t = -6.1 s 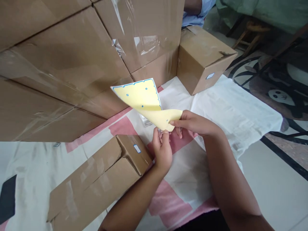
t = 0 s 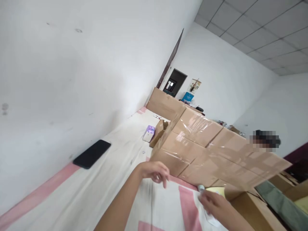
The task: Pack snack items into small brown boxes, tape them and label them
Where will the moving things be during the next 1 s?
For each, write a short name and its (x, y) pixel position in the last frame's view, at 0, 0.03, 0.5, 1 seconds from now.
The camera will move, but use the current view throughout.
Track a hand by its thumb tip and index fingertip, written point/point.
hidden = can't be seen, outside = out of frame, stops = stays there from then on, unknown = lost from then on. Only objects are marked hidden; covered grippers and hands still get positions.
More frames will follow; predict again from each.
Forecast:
small open brown box: (159, 132) (159, 132) (159, 129) (157, 125)
purple and white snack pack: (149, 133) (149, 133) (149, 133) (143, 130)
left hand: (173, 179)/(169, 183) (167, 168)/(162, 175) (137, 141)/(138, 140) (142, 132)/(141, 130)
right hand: (187, 190)/(193, 200) (187, 190)/(193, 200) (153, 125)/(161, 123) (150, 126)/(154, 125)

